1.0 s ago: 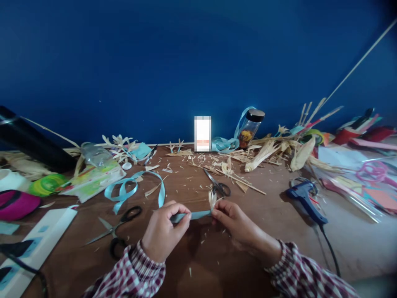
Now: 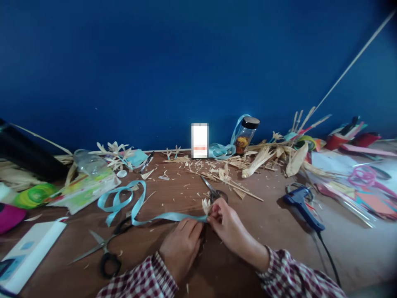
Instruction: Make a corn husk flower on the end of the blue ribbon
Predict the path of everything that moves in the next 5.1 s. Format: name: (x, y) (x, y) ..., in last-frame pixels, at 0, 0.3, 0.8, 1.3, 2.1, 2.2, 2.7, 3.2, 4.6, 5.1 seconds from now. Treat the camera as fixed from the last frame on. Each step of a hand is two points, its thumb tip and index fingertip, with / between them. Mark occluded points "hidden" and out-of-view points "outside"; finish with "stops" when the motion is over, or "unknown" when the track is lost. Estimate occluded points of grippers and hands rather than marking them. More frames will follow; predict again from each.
blue hot glue gun: (303, 205) (303, 205) (303, 205) (303, 205) (303, 205) (303, 205) (303, 199) (341, 193) (236, 226) (232, 226)
right hand: (212, 218)/(214, 214) (212, 220)/(213, 216) (214, 220)/(213, 217) (218, 216)/(209, 216) (268, 216)/(261, 213) (303, 213)/(298, 208) (304, 210)/(309, 209) (349, 206)/(340, 205) (246, 237)/(242, 226) (242, 238)/(238, 228)

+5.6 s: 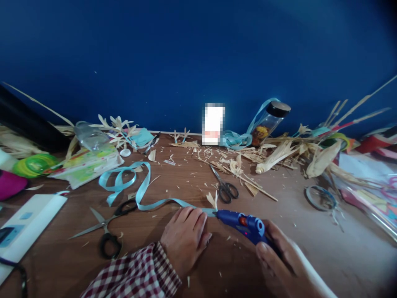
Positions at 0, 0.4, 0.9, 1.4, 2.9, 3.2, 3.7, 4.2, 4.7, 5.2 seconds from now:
blue hot glue gun: (246, 225) (246, 221) (242, 221) (240, 225) (251, 230) (247, 231) (252, 234) (254, 232) (247, 225) (247, 224)
right hand: (260, 241)/(255, 225) (257, 237)/(253, 225) (255, 240)/(254, 223) (250, 245)/(248, 229) (266, 249)/(262, 231) (262, 249)/(257, 234) (267, 253)/(263, 234) (269, 253)/(265, 233) (259, 242)/(258, 227) (257, 241)/(253, 233)

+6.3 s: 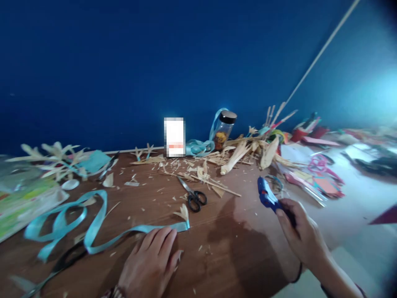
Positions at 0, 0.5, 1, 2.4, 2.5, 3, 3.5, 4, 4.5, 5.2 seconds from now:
light blue ribbon: (93, 230) (95, 227) (97, 225) (97, 226) (98, 223) (101, 220) (101, 221) (103, 220) (106, 218) (110, 218)
blue hot glue gun: (268, 195) (274, 185) (274, 188) stops
right hand: (279, 212)/(280, 202) (280, 194)/(281, 189) (279, 197)/(284, 193) (187, 209)/(190, 209) (186, 209)/(190, 206) (185, 221)/(182, 213) (187, 222)/(187, 221) (184, 223)/(187, 220) (185, 222)/(188, 220) (185, 224)/(192, 222)

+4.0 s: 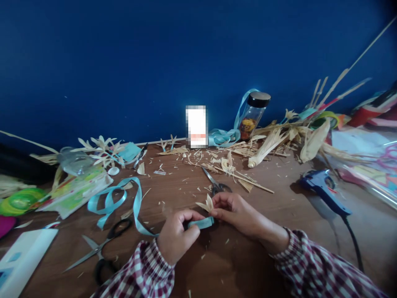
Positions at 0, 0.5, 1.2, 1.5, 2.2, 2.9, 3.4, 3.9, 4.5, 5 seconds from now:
light blue ribbon: (137, 204) (140, 203) (143, 203) (146, 203) (145, 205) stops
corn husk flower: (208, 206) (208, 206) (208, 209) (208, 209) (207, 211) (211, 211) (211, 212) (206, 214) (208, 212) (207, 211)
left hand: (196, 226)/(205, 223) (199, 228)/(210, 225) (201, 231)/(212, 229) (206, 226)/(210, 228) (206, 228)/(210, 234) (210, 232)/(210, 240) (214, 234)/(212, 238) (212, 236)/(212, 235) (212, 235)/(211, 239) (215, 233)/(210, 239)
right hand: (210, 215)/(213, 212) (211, 214)/(214, 212) (211, 217)/(218, 214) (211, 217)/(217, 215) (209, 220)/(216, 216) (213, 224)/(217, 212) (212, 228)/(216, 213) (212, 224)/(213, 226) (211, 223)/(216, 219) (208, 220)/(214, 219)

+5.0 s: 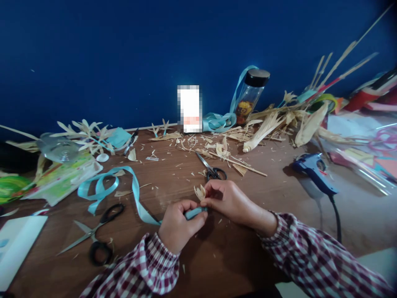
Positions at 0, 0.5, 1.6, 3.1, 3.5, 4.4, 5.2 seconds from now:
left hand: (208, 214)/(203, 219) (205, 210)/(203, 216) (202, 212)/(202, 213) (199, 208)/(200, 217) (190, 203)/(192, 202) (200, 211)/(201, 206) (198, 205)/(198, 205)

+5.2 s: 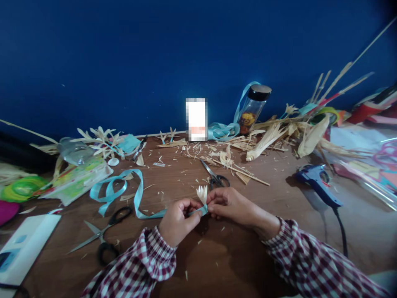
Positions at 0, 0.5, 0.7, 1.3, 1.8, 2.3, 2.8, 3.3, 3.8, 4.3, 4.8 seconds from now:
left hand: (202, 211)/(202, 211) (204, 213)/(201, 214) (204, 213)/(200, 214) (204, 215)/(202, 217) (203, 216)/(205, 215) (205, 216)/(204, 217) (205, 216)/(203, 217) (205, 214)/(202, 219) (205, 215)/(203, 216) (204, 214)/(202, 216) (204, 213)/(200, 217)

